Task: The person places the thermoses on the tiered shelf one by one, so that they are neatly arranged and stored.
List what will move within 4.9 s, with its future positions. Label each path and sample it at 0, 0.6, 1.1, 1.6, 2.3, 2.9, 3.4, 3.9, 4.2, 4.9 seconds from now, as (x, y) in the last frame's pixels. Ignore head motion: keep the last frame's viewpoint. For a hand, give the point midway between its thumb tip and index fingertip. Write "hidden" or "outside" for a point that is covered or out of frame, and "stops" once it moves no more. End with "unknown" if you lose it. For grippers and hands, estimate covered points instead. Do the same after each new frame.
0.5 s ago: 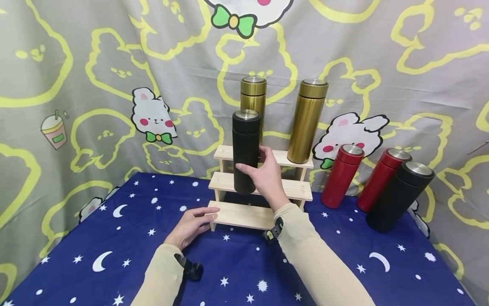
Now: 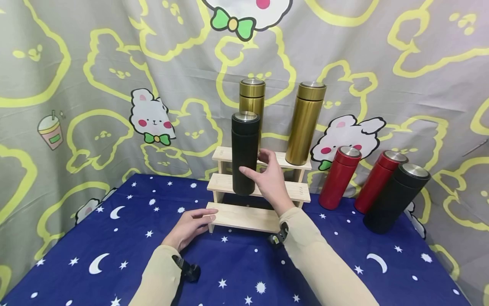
right hand: (251, 158) (269, 172) (285, 179) (304, 186) (338, 195) (376, 202) (408, 208) (416, 207) (409, 204) (399, 202)

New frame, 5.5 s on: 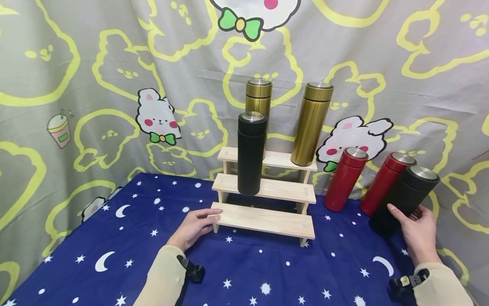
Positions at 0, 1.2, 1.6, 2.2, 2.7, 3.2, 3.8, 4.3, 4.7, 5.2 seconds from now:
black thermos: (403, 201) (397, 201) (394, 202) (383, 195) (373, 190) (360, 184) (355, 176) (347, 170) (340, 164) (326, 161)
right hand: (401, 205) (399, 206) (396, 205) (384, 199) (373, 194) (362, 188) (357, 178) (347, 172) (340, 168) (327, 162)

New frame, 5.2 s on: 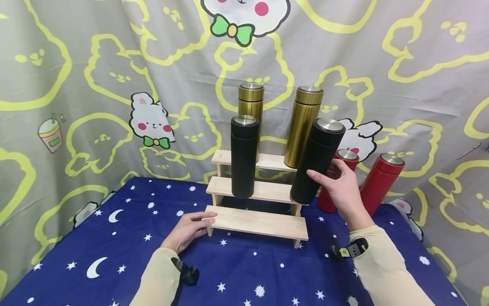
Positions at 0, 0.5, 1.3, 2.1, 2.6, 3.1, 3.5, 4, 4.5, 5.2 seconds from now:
black thermos: (317, 162) (310, 161) (304, 162) stops
right hand: (319, 163) (310, 161) (305, 161) (313, 167) (323, 175) (336, 180) (345, 187) (350, 190) stops

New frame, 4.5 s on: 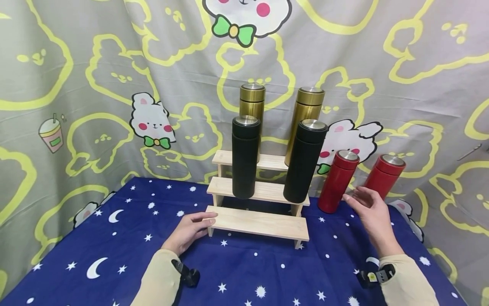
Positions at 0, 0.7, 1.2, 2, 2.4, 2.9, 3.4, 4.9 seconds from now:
red thermos: (338, 182) (338, 182) (338, 182) (341, 180) (340, 179) (338, 181) (336, 183) (347, 189)
right hand: (355, 192) (354, 190) (351, 181) (342, 179) (344, 179) unknown

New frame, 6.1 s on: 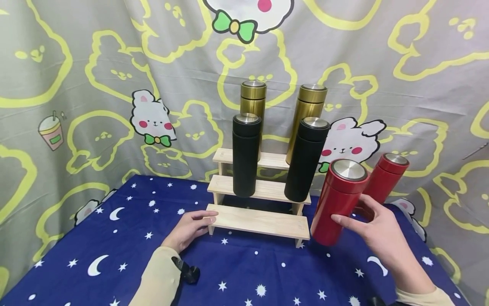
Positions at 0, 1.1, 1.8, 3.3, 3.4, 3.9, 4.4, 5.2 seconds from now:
red thermos: (338, 203) (297, 200) (271, 198) (237, 192) stops
right hand: (342, 202) (299, 201) (272, 198) (239, 191) (239, 191) (238, 192) (250, 191) (272, 201)

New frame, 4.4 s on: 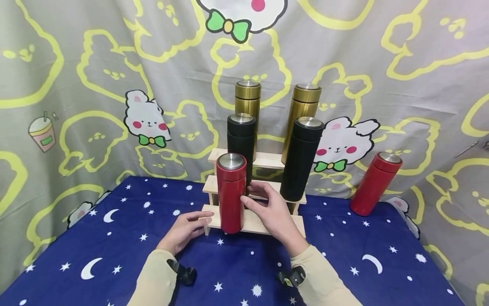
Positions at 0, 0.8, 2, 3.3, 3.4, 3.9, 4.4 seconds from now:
right hand: (246, 191) (267, 201) (302, 215) (371, 203) (376, 201) (386, 191) (382, 191)

